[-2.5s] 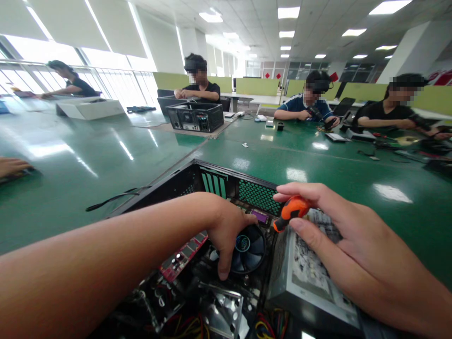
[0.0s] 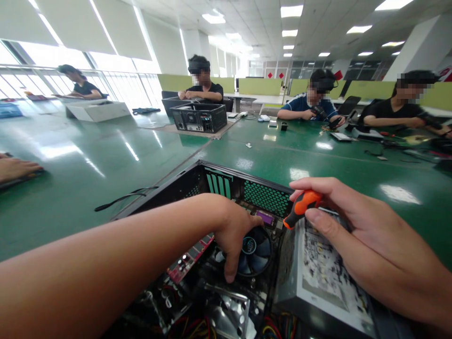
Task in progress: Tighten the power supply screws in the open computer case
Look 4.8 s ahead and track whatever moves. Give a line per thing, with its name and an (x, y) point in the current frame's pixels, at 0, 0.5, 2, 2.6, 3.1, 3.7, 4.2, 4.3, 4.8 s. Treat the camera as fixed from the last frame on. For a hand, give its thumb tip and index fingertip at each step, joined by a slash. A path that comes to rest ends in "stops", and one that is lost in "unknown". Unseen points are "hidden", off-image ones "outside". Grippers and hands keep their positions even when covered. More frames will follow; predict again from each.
orange and black screwdriver: (295, 214) (293, 215) (295, 214) (297, 211) (351, 202) (355, 199) stops
right hand: (313, 214)/(294, 187) (309, 216)/(291, 192) (304, 218)/(295, 193) (303, 215)/(292, 196) (377, 174)/(360, 153) (382, 169)/(365, 151) (390, 169)/(372, 150) (387, 169)/(372, 150) (383, 170)/(368, 151)

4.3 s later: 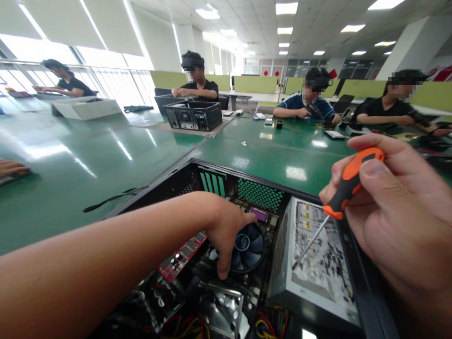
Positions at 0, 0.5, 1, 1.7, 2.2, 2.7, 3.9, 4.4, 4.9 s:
orange and black screwdriver: (343, 194) (339, 195) (270, 275) (263, 252) (269, 263) (276, 240) (285, 215) (284, 217) (284, 205)
right hand: (369, 165)/(355, 146) (365, 167)/(351, 148) (289, 273)/(269, 239) (288, 255)/(270, 233) (281, 280)/(282, 252) (301, 249)/(290, 217) (291, 215)/(282, 197) (290, 225)/(281, 206) (295, 215)/(277, 190)

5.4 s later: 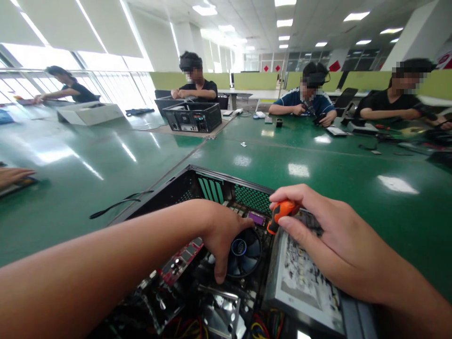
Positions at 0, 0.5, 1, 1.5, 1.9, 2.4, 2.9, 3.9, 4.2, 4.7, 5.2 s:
orange and black screwdriver: (278, 217) (276, 211) (268, 222) (267, 258) (254, 261) (253, 269) (256, 274) (255, 264) (255, 263) (296, 208) (280, 211)
left hand: (218, 280)/(257, 222) (216, 276)/(258, 219) (212, 277)/(255, 221) (215, 279)/(258, 226) (213, 279)/(256, 228) (212, 277)/(254, 223) (213, 281)/(257, 226) (212, 282)/(252, 244) (212, 285)/(253, 246) (209, 287)/(255, 225) (212, 284)/(257, 220)
right hand: (288, 223)/(274, 203) (291, 212)/(271, 190) (279, 226)/(266, 204) (297, 260)/(272, 238) (287, 269)/(258, 246) (287, 274)/(253, 256) (280, 288)/(259, 265) (285, 273)/(250, 249) (284, 270)/(249, 247) (324, 210)/(307, 177) (297, 213)/(274, 192)

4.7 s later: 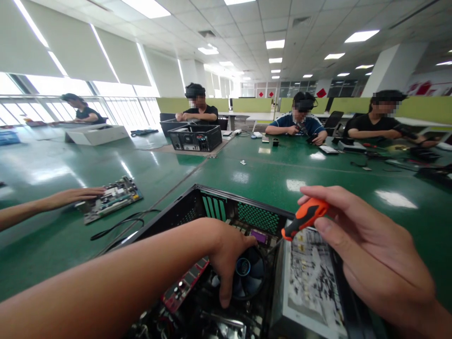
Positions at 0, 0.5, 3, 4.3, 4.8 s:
orange and black screwdriver: (297, 224) (283, 227) (277, 284) (266, 286) (268, 280)
left hand: (221, 306)/(260, 243) (223, 303)/(262, 238) (226, 300)/(262, 263) (225, 300)/(263, 260) (227, 306)/(264, 254)
right hand: (319, 225)/(304, 198) (298, 229)/(278, 211) (292, 301)/(270, 275) (286, 297)/(259, 274) (293, 280)/(271, 262)

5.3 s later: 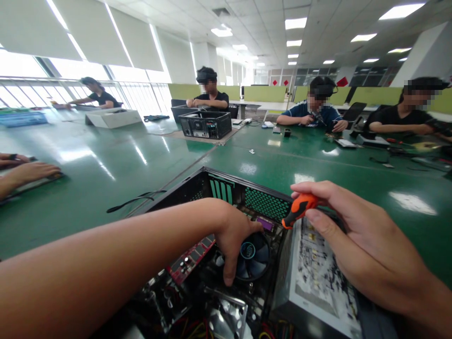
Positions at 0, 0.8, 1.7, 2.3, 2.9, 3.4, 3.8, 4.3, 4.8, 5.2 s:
orange and black screwdriver: (294, 214) (289, 218) (293, 221) (291, 219) (290, 219) (288, 217) (291, 215) (293, 213) (273, 261) (275, 270)
left hand: (225, 279)/(266, 226) (224, 280)/(266, 228) (223, 279)/(266, 224) (225, 277)/(266, 224) (225, 280)/(266, 225) (225, 278)/(266, 224) (225, 280)/(267, 226) (224, 280)/(266, 225) (227, 283)/(263, 265) (225, 278)/(266, 232)
right hand: (313, 214)/(294, 192) (304, 220)/(286, 198) (296, 224)/(292, 211) (300, 221)/(286, 203) (302, 219)/(294, 204) (304, 217)/(288, 199) (308, 213)/(289, 190) (314, 220)/(294, 191) (302, 280)/(273, 238) (293, 282)/(269, 255)

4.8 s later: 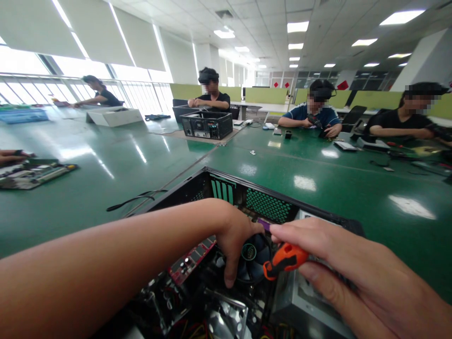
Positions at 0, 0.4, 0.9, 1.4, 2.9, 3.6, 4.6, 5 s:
orange and black screwdriver: (278, 263) (281, 272) (283, 269) (285, 275) (289, 265) (303, 271) (280, 265) (278, 268)
left hand: (230, 284)/(265, 266) (227, 279)/(268, 233) (230, 281)/(268, 240) (228, 280)/(268, 239) (227, 278)/(267, 235) (228, 278)/(267, 238) stops
right hand: (308, 283)/(279, 238) (299, 284)/(275, 256) (302, 277)/(274, 252) (300, 289)/(279, 257) (291, 285)/(310, 263) (289, 283)/(330, 280) (311, 266)/(284, 243) (309, 280)/(284, 257)

